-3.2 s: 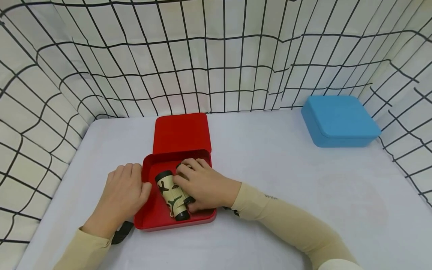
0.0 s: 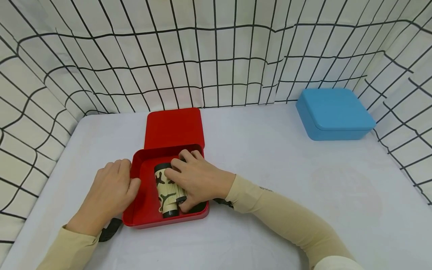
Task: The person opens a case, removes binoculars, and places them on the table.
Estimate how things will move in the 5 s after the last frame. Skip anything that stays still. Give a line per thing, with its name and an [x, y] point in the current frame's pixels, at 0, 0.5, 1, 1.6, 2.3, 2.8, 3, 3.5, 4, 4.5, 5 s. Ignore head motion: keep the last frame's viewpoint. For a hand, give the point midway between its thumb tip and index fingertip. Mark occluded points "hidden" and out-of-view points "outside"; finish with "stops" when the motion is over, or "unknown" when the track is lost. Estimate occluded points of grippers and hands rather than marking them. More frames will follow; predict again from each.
camouflage binoculars: [177, 188] [177, 187] [178, 185] [178, 182] [177, 177] [182, 170] [187, 167] [198, 163] [206, 161] [212, 161] [219, 161]
right hand: [168, 193] [169, 192] [169, 189] [169, 186] [168, 179] [174, 173] [177, 171] [188, 167] [197, 166] [203, 166] [210, 166]

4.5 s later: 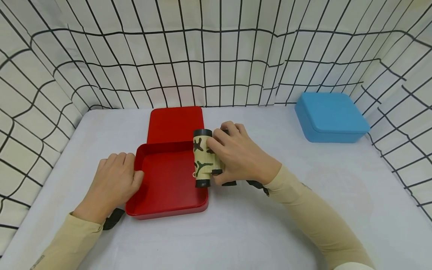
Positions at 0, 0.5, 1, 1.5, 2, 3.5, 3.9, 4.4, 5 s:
camouflage binoculars: [214, 157] [220, 157] [223, 159] [226, 160] [227, 161] [226, 169] stops
right hand: [205, 161] [212, 161] [215, 162] [218, 163] [219, 164] [217, 171] stops

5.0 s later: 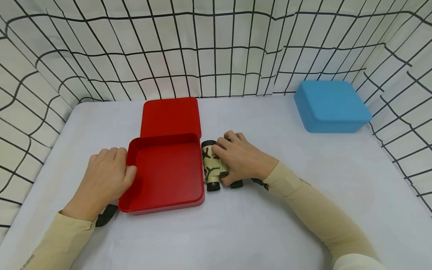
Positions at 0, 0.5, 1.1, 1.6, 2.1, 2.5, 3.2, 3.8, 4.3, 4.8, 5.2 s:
blue box with lid: [332, 106] [332, 106] [332, 106] [332, 106] [332, 106] [332, 106] [332, 106] [333, 107] [332, 107] [328, 109] [325, 112]
left hand: [115, 168] [114, 167] [122, 143] [161, 110] [198, 94] [222, 89] [256, 99] [262, 107] [271, 111] [277, 115] [283, 114]
right hand: [212, 166] [210, 170] [248, 145] [286, 126] [316, 111] [327, 107] [339, 107] [346, 107] [348, 110] [342, 113] [337, 114]

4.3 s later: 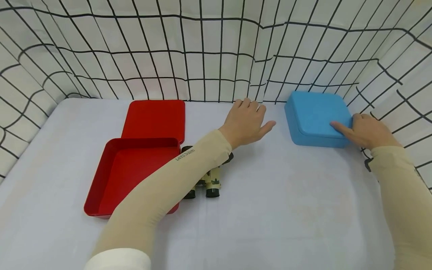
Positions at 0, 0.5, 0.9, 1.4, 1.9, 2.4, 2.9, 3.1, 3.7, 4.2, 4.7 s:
blue box with lid: [319, 119] [315, 121] [311, 124] [308, 127] [307, 128] [307, 129] [306, 131] [304, 133] [295, 138] [288, 142] [282, 147]
left hand: [256, 120] [263, 123] [270, 123] [275, 125] [276, 127] [274, 128] [274, 128] [272, 130] [263, 137] [255, 143] [248, 148]
right hand: [337, 123] [331, 126] [326, 127] [323, 130] [322, 132] [321, 128] [320, 131] [318, 133] [311, 137] [303, 141] [299, 146]

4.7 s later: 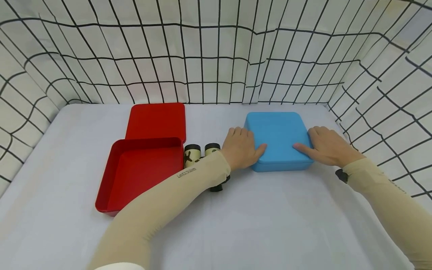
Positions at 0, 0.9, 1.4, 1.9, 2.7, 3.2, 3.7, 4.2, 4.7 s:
blue box with lid: [278, 141] [274, 149] [269, 154] [266, 158] [262, 165] stops
left hand: [246, 145] [240, 154] [236, 160] [231, 166] [226, 174] [226, 174] [223, 176] [222, 177] [219, 158]
right hand: [293, 141] [289, 147] [286, 153] [283, 158] [281, 167] [281, 169] [279, 169] [278, 170] [281, 164]

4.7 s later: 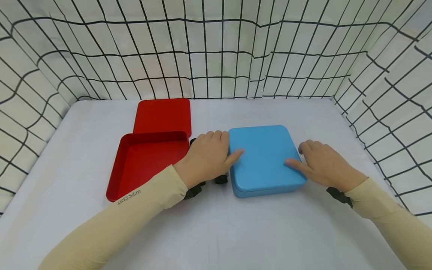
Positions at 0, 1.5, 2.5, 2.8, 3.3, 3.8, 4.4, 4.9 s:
left hand: [223, 151] [221, 138] [221, 143] [221, 142] [221, 142] [220, 140] [221, 140] [223, 142]
right hand: [285, 158] [289, 139] [286, 142] [283, 145] [283, 146] [284, 146] stops

